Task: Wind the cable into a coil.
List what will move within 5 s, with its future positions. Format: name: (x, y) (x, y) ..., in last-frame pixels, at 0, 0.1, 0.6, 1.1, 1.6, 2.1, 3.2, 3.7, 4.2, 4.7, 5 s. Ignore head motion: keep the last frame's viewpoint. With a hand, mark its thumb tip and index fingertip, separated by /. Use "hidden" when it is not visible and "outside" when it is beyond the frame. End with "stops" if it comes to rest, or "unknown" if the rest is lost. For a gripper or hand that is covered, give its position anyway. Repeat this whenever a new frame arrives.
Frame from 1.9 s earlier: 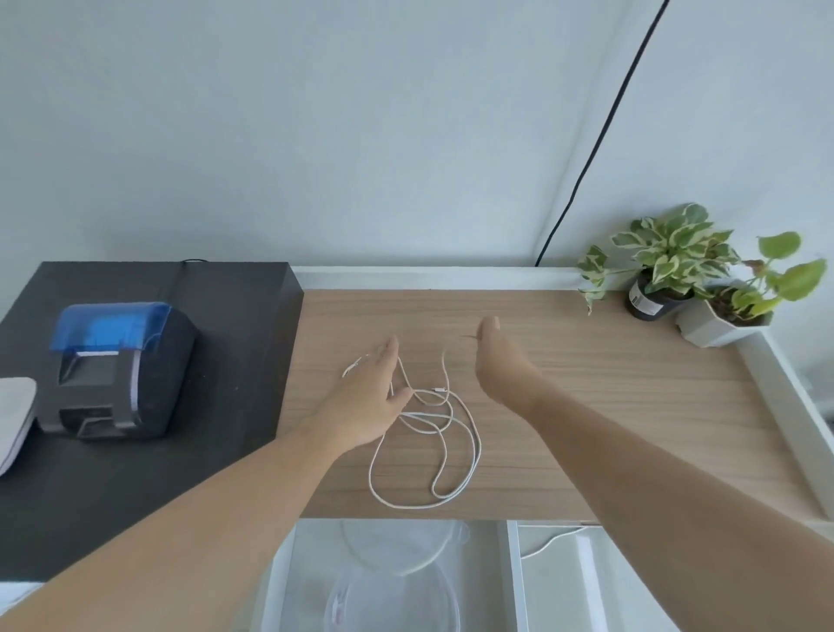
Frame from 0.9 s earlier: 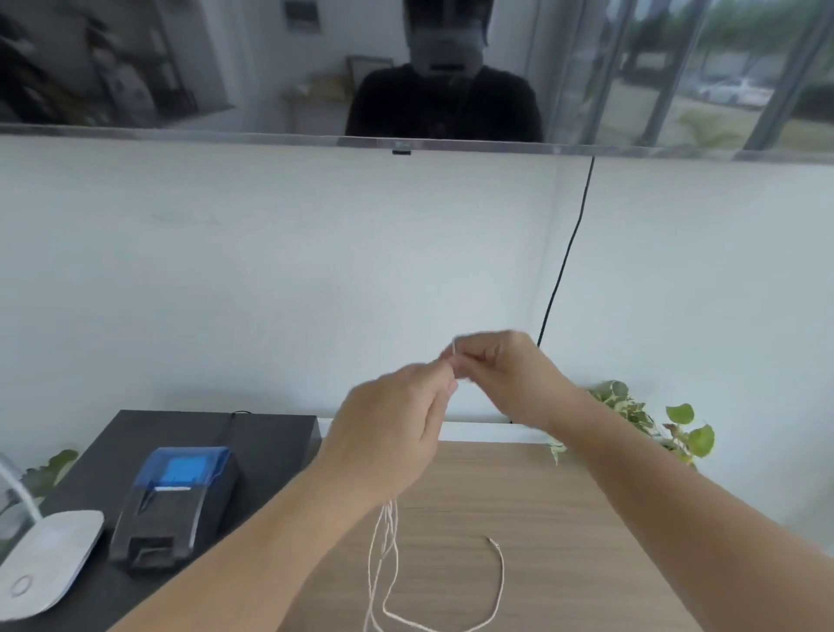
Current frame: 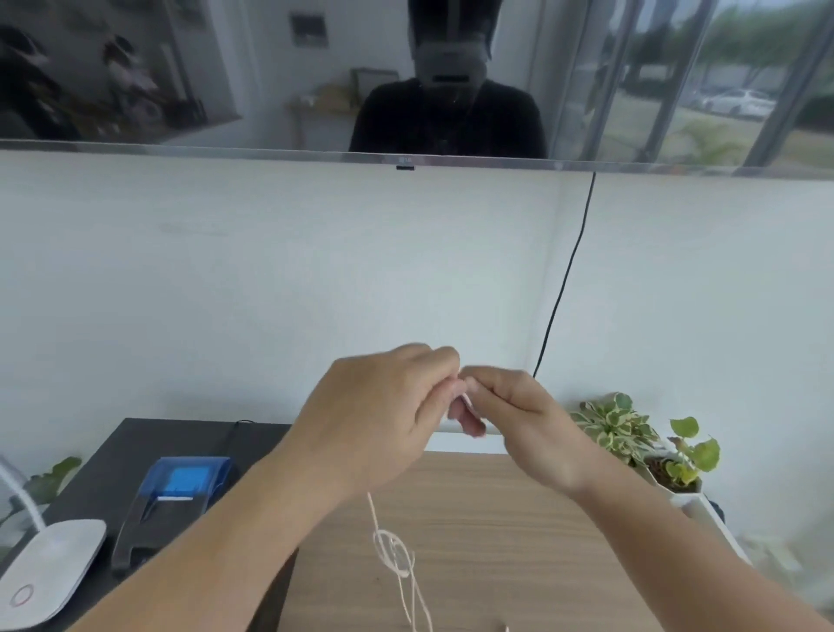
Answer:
white cable: (388, 541) (466, 413) (469, 326) (492, 306) (486, 188) (486, 387) (507, 287) (520, 394) (549, 250) (566, 247) (603, 308)
left hand: (457, 378)/(440, 399) (446, 367)/(419, 387) (481, 394)/(446, 431) (465, 442)/(442, 477) (467, 402)/(481, 393) (496, 359)/(466, 419) (517, 494)/(478, 506) (446, 411)/(447, 433) (453, 460)/(460, 486) (427, 457)/(429, 470) (420, 455)/(430, 432)
right hand: (461, 377)/(465, 425) (478, 396)/(463, 451) (468, 328)/(468, 369) (510, 289)/(453, 328) (500, 144)/(427, 168) (461, 350)/(446, 416) (519, 280)/(456, 281) (575, 387)/(534, 478) (572, 211)/(492, 206) (586, 202)/(497, 186) (627, 272)/(541, 264)

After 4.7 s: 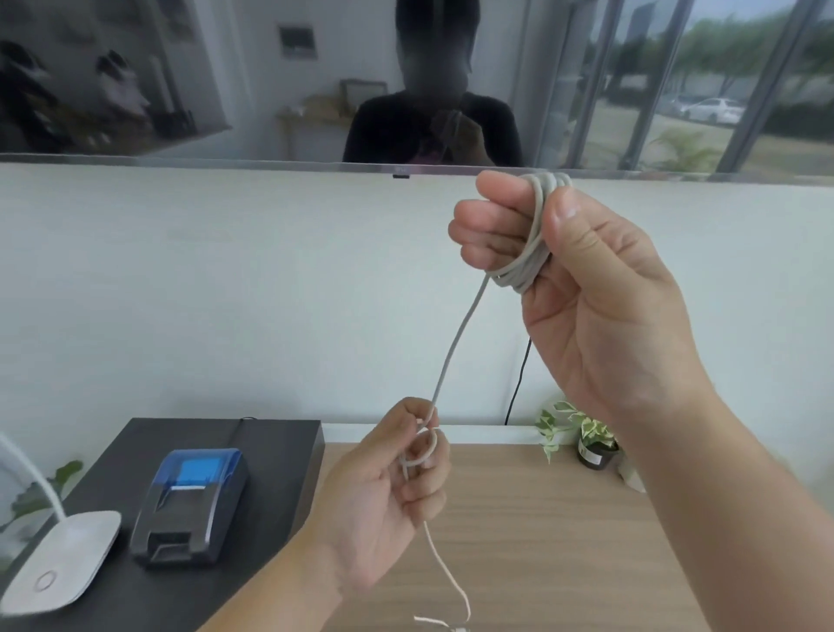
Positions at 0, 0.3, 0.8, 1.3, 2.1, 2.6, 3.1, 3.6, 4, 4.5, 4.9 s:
white cable: (536, 237) (567, 284) (523, 391) (509, 418) (505, 438) (504, 397) (508, 406) (493, 420) (559, 413) (557, 409) (550, 408)
left hand: (429, 419)/(430, 430) (422, 421)/(431, 401) (418, 386)/(435, 363) (436, 393)/(450, 375) (403, 386)/(405, 378) (441, 370)/(461, 384) (419, 374)/(441, 394) (348, 356)/(355, 331) (291, 238)/(289, 233) (262, 300)/(248, 314) (299, 314)/(292, 329)
right hand: (548, 201)/(481, 190) (579, 254)/(516, 250) (516, 355)/(485, 371) (500, 387)/(468, 402) (502, 437)/(468, 458) (490, 397)/(469, 424) (500, 398)/(473, 411) (487, 408)/(461, 426) (554, 395)/(533, 418) (551, 390)/(531, 410) (547, 377)/(519, 394)

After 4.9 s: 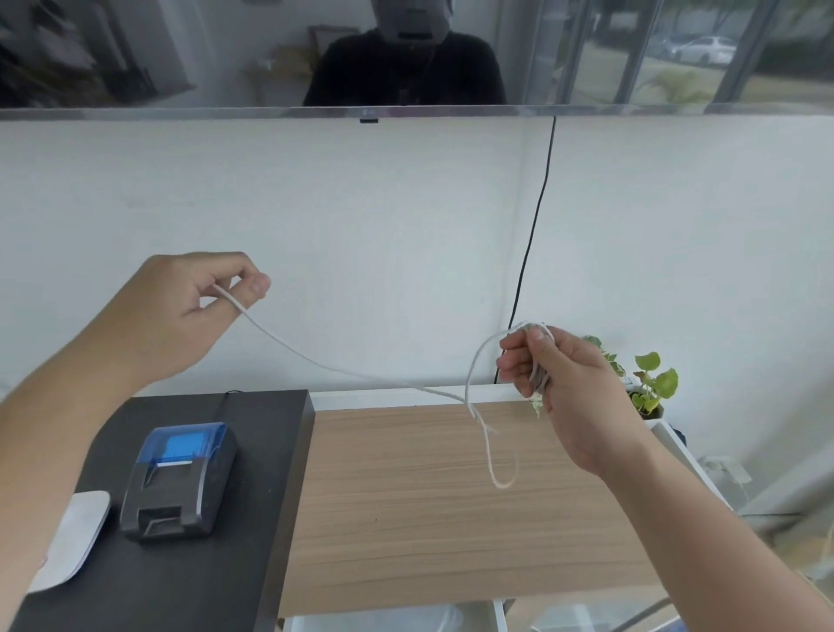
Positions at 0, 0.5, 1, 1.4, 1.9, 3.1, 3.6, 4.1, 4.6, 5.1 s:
white cable: (534, 362) (503, 357) (499, 368) (489, 357) (502, 358) (439, 340) (451, 303) (454, 278) (449, 344) (381, 468)
left hand: (259, 276)/(256, 294) (316, 277)/(311, 306) (317, 277)/(313, 305) (349, 343)/(396, 301) (418, 305)/(396, 346) (462, 391)/(447, 407) (460, 450)/(439, 484) (454, 483)/(417, 514) (396, 397)/(395, 428) (382, 373)/(384, 400)
right hand: (531, 331)/(503, 350) (504, 344)/(477, 368) (498, 357)/(472, 381) (487, 343)/(460, 371) (473, 323)/(463, 351) (454, 321)/(439, 375) (459, 321)/(443, 342) (435, 305)/(423, 329) (436, 348)/(378, 372) (387, 470)/(339, 483)

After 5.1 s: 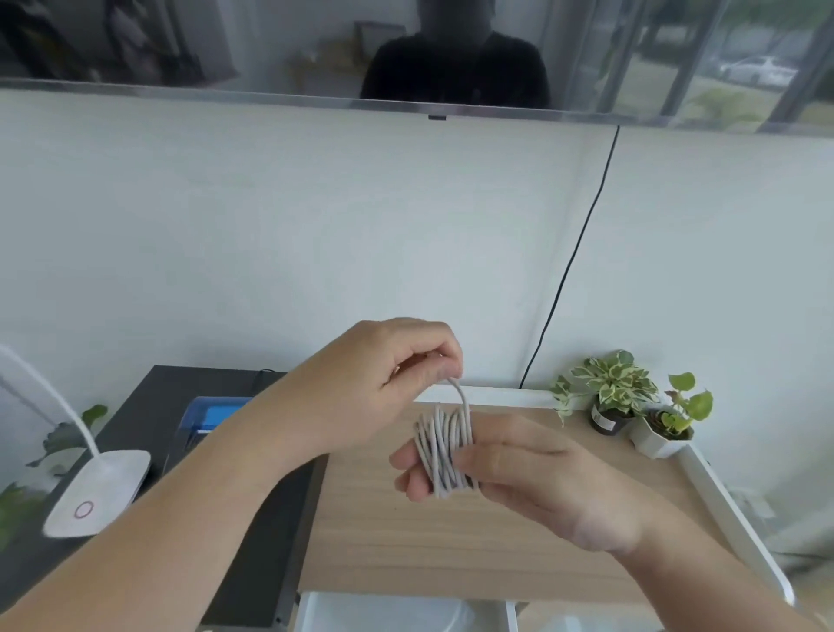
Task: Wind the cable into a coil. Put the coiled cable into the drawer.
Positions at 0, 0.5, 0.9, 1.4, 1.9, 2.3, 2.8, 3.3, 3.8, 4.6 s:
white cable: (444, 450) (484, 456) (480, 439) (463, 425) (451, 498) outside outside outside stops
round translucent plastic lid: (420, 612) (420, 612) (420, 612) (420, 612) (420, 612) (420, 612) (420, 612) (420, 612) (404, 628) outside
left hand: (452, 359)/(450, 386) (466, 449)/(506, 396) (453, 429)/(475, 420) (434, 404)/(436, 395) (420, 502)/(424, 497) outside outside outside (376, 603)/(353, 599) outside
right hand: (451, 452)/(403, 460) (479, 442)/(438, 485) (469, 467)/(457, 482) (472, 427)/(489, 405) (468, 497)/(465, 478) outside outside outside (450, 617)/(447, 616) outside

